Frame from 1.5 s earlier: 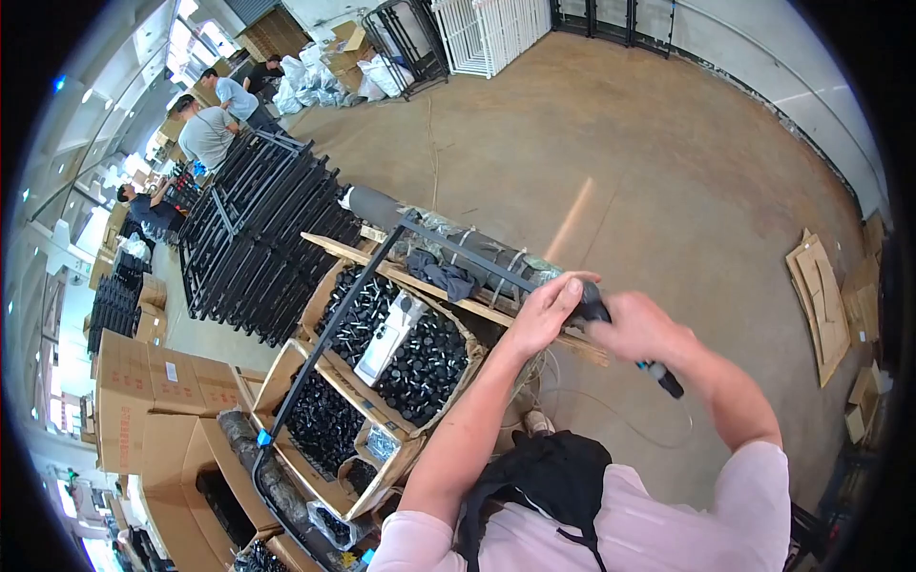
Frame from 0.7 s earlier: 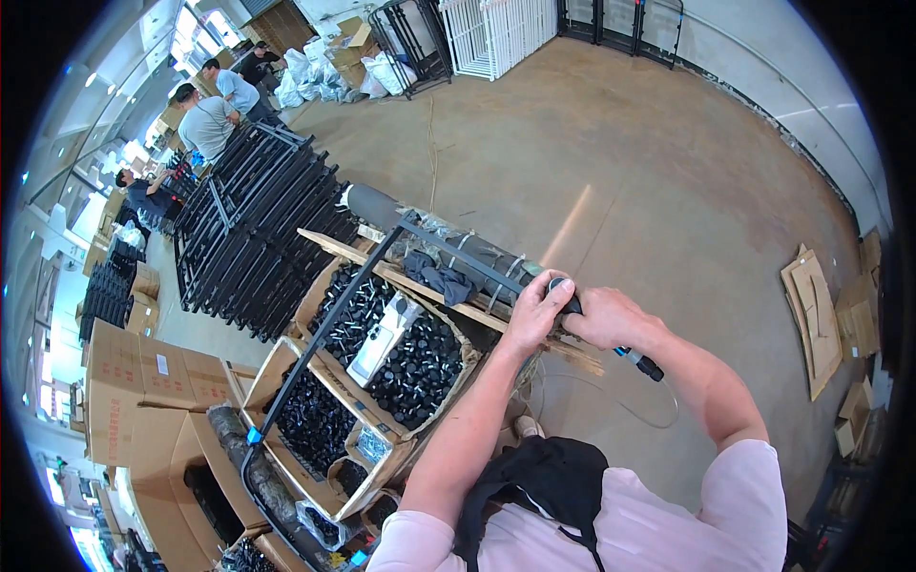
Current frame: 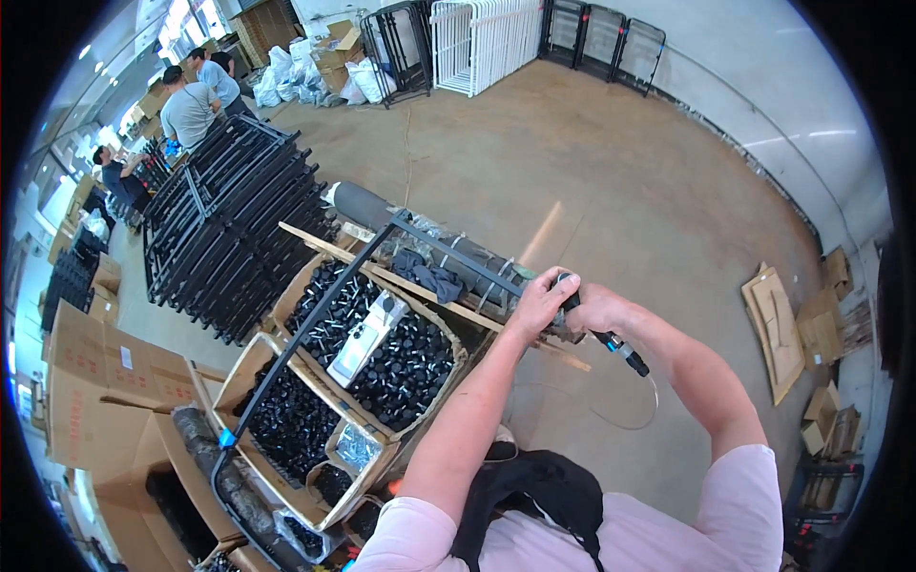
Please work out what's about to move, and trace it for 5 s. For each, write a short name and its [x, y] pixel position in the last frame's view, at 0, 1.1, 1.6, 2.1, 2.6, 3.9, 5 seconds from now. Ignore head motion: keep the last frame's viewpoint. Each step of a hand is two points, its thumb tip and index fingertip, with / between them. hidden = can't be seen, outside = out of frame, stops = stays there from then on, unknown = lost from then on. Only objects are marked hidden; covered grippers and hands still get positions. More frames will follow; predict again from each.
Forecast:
black pneumatic drill: [570, 299] [379, 176] [374, 183] [380, 189] [375, 176] [265, 315] [271, 316]
left hand: [575, 280]/[576, 284] [373, 159]/[381, 164] [368, 167]/[377, 170] [370, 168]/[380, 175] [362, 159]/[369, 164] [249, 303]/[261, 304] [256, 297]/[266, 299]
right hand: [572, 326]/[580, 325] [383, 192]/[396, 197] [382, 195]/[394, 202] [390, 206]/[396, 208] [378, 198]/[382, 198] [270, 333]/[289, 326] [286, 335]/[286, 332]

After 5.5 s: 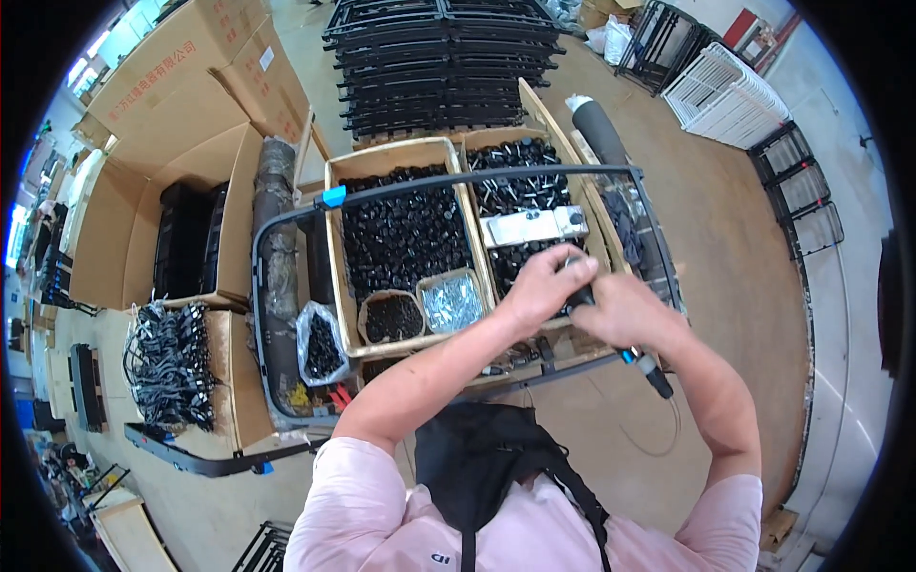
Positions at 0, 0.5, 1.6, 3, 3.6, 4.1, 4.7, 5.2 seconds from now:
black pneumatic drill: [581, 296] [568, 384] [569, 385] [399, 311] [360, 280] [358, 276] [358, 271] [355, 267]
left hand: [592, 267]/[591, 271] [578, 361]/[576, 359] [579, 370]/[574, 365] [383, 281]/[390, 293] [356, 258]/[346, 273] [354, 257]/[345, 272] [352, 250]/[341, 264] [354, 246]/[339, 259]
right hand: [582, 318]/[597, 317] [573, 407]/[583, 389] [564, 407]/[573, 385] [420, 336]/[404, 292] [377, 303]/[366, 262] [377, 299]/[368, 261] [374, 296]/[366, 251] [368, 292]/[361, 264]

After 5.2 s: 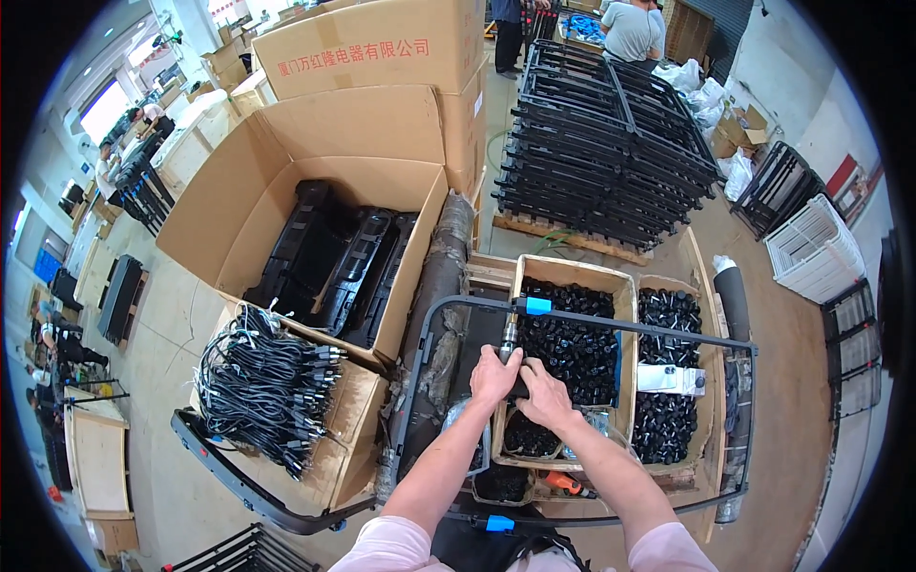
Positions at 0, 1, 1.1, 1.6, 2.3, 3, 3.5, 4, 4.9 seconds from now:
black pneumatic drill: [514, 372] [521, 385] [522, 386] [529, 387] [534, 382] [539, 373] [542, 373] [536, 392] [483, 570]
left hand: [521, 351]/[494, 354] [526, 366]/[501, 371] [529, 368]/[503, 372] [537, 367]/[510, 368] [542, 361]/[513, 359] [546, 356]/[516, 354] [546, 361]/[519, 357] [545, 374]/[519, 373] [489, 555]/[484, 554]
right hand: [520, 402]/[523, 372] [528, 418]/[531, 385] [530, 419]/[534, 385] [536, 415]/[545, 378] [539, 408]/[550, 367] [543, 402]/[543, 370] [545, 408]/[545, 376] [543, 420]/[544, 388] outside/[497, 564]

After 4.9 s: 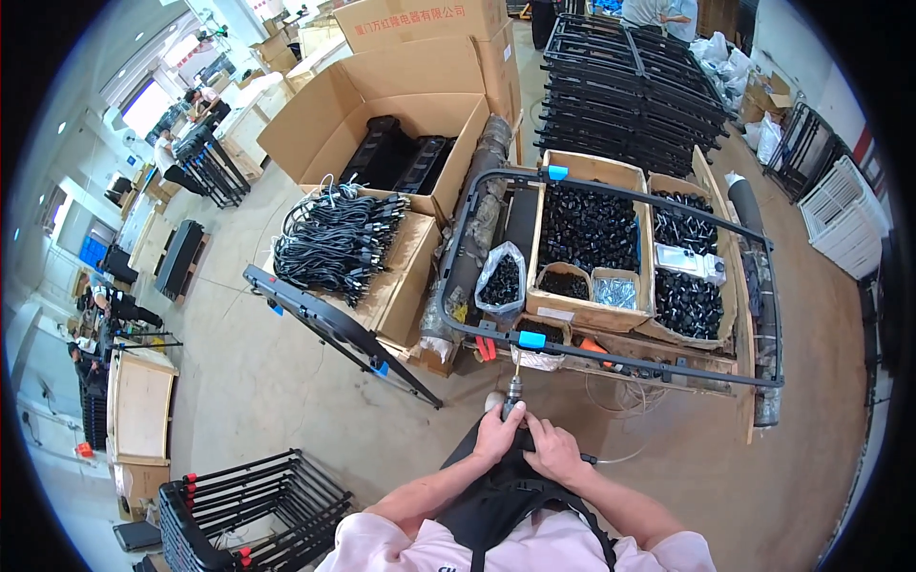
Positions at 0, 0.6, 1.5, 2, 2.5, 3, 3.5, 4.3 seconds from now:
black pneumatic drill: [517, 426] [506, 417] [507, 407] [506, 412] [509, 424] [526, 421] [532, 411] [537, 409]
left hand: [523, 404]/[519, 412] [511, 388]/[505, 400] [516, 379]/[505, 388] [512, 384]/[502, 392] [516, 394]/[509, 403] [529, 391]/[519, 402] [541, 382]/[527, 387] [555, 382]/[540, 383]
right hand: [528, 455]/[531, 415] [513, 439]/[523, 402] [515, 431]/[521, 402] [511, 434]/[516, 413] [515, 445]/[522, 415] [528, 442]/[540, 406] [536, 431]/[545, 391] [541, 430]/[546, 399]

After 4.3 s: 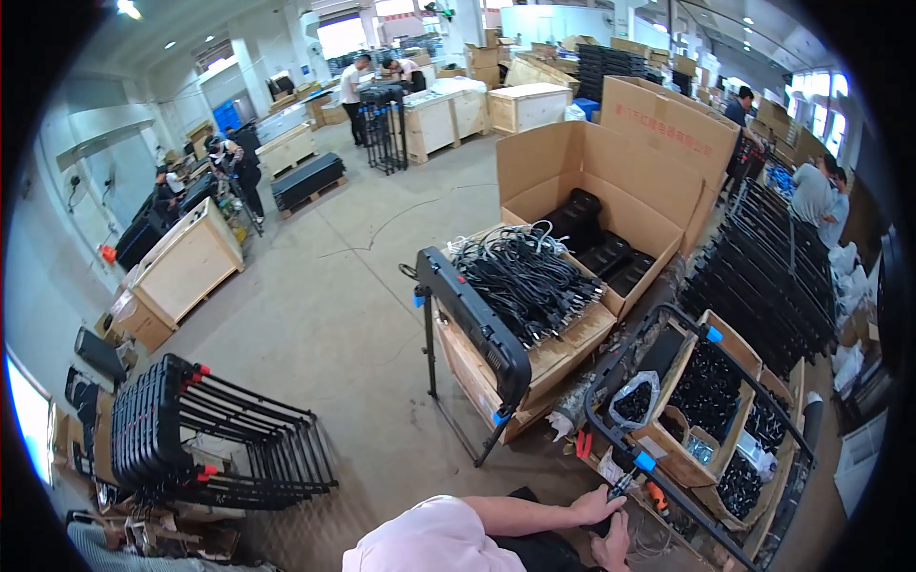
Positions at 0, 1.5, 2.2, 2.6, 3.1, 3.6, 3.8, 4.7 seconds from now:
black pneumatic drill: [605, 515] [686, 561] [713, 548] stops
black threaded knob: hidden hidden hidden [775, 453] [804, 450] stops
black threaded knob: hidden hidden hidden hidden [732, 512] [759, 538] [761, 556] outside
left hand: [625, 499]/[606, 494] [692, 529]/[686, 528] [706, 488]/[709, 478] [778, 460]/[778, 453] [805, 452]/[807, 445] [805, 454]/[810, 454] [804, 454]/[811, 450] [805, 449]/[810, 446]
right hand: [593, 533]/[613, 510] outside/[677, 571] [685, 562]/[695, 555] [743, 516]/[742, 517] [737, 514]/[738, 515] [764, 541]/[769, 533] [762, 558]/[768, 551] outside

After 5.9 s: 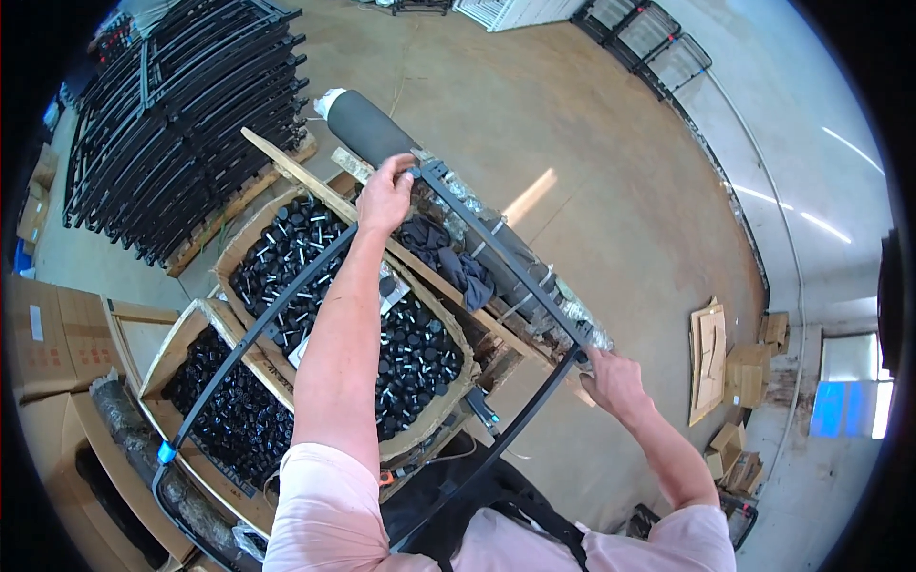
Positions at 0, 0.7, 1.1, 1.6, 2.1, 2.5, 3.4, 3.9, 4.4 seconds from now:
black threaded knob: hidden hidden hidden hidden hidden hidden hidden [269, 206] [311, 399]
left hand: [415, 176]/[416, 163] [426, 186]/[418, 159] [441, 185]/[397, 154] [395, 166]/[363, 138] [432, 179]/[400, 181] [418, 181]/[408, 173] [306, 226]/[303, 216] [267, 212]/[266, 208] [302, 405]/[310, 388]
right hand: [590, 380]/[601, 367] [597, 382]/[602, 370] [578, 366]/[592, 358] [574, 364]/[590, 361] [575, 363]/[591, 359] [581, 357]/[597, 356] [578, 356]/[594, 355] [571, 343]/[585, 331] [327, 394]/[318, 372]

